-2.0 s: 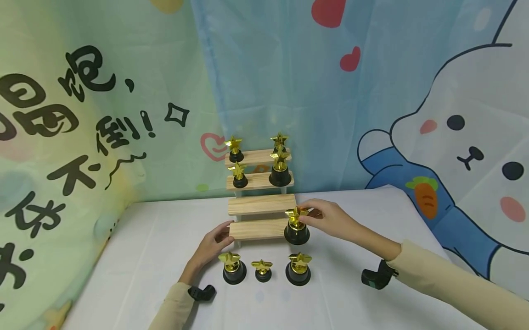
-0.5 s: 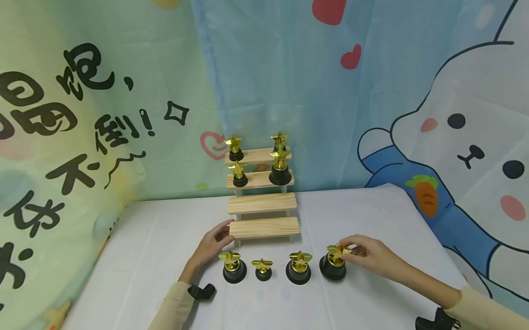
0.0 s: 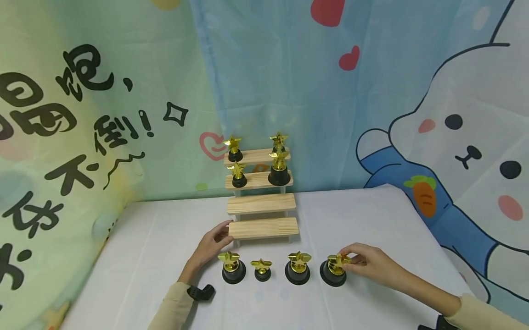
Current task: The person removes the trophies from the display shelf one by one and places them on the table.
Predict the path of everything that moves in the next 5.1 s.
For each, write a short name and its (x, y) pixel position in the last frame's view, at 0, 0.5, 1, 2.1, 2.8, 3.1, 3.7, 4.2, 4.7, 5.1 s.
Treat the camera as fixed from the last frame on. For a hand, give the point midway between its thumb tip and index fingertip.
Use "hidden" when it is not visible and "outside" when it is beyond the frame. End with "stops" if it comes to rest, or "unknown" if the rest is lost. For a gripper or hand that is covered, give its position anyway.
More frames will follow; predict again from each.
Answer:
large gold star trophy: (279, 170) (279, 170) (279, 170) (279, 170) (279, 170) (279, 170) (279, 170) (279, 170) (277, 173) (273, 180)
right hand: (347, 258) (346, 258) (347, 261) (340, 208) (309, 166) (301, 154) (293, 151) (292, 153) (291, 157) (287, 164)

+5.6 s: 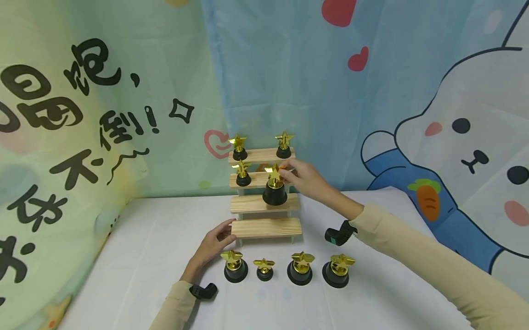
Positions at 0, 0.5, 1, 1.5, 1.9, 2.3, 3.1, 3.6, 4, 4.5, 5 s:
large gold star trophy: (274, 187) (264, 203) (254, 226) (243, 248) (233, 267) (230, 281) (231, 299) (231, 303) stops
right hand: (289, 170) (279, 185) (269, 205) (257, 228) (244, 245) (239, 259) (239, 280) (240, 288) (241, 289) (243, 291) (244, 287)

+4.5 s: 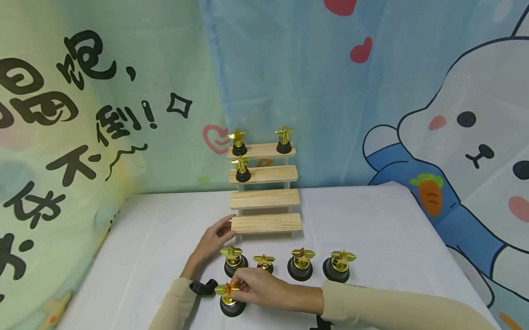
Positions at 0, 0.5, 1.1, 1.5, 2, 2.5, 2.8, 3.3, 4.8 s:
small gold star trophy: (242, 170) (242, 170) (242, 170) (242, 170) (242, 170) (242, 170) (242, 170) (242, 170) (241, 208)
right hand: (243, 288) (244, 283) (246, 252) (250, 219) (261, 179) (260, 157) (258, 156) (256, 161) (257, 196)

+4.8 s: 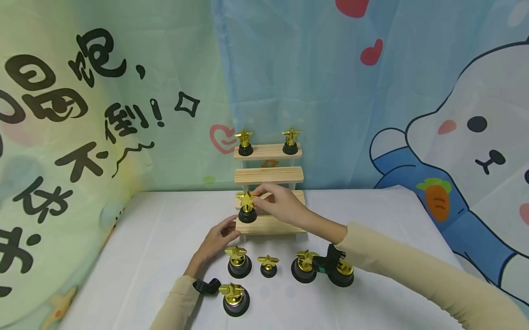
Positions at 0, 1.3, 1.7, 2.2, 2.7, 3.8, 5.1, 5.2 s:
small gold star trophy: (246, 208) (260, 268) (265, 281) (267, 294) (268, 300) stops
right hand: (263, 197) (277, 256) (280, 270) (281, 283) (281, 290) (283, 297) (285, 269) (285, 265)

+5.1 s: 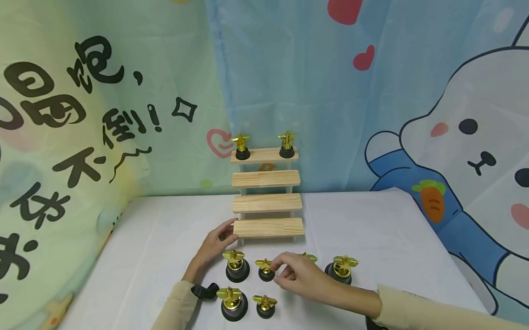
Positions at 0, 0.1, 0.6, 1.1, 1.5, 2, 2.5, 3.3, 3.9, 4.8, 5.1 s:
small gold star trophy: (242, 148) (242, 148) (242, 148) (242, 148) (242, 148) (242, 148) (242, 148) (242, 148) (241, 148) (243, 153) (247, 161)
right hand: (282, 271) (282, 268) (280, 242) (279, 218) (276, 203) (270, 177) (260, 148) (256, 135) (254, 138) (256, 145) (261, 153)

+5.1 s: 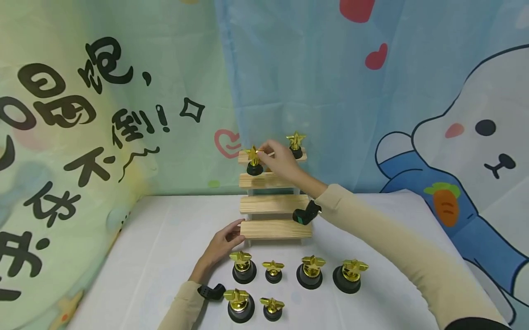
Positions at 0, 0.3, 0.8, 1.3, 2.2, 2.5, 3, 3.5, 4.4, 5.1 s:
small gold star trophy: (255, 161) (263, 185) (292, 231) (309, 268) (310, 301) (311, 300) (311, 303) stops
right hand: (269, 154) (279, 176) (310, 220) (325, 255) (324, 284) (324, 284) (324, 291) (326, 295) (330, 236) (327, 169)

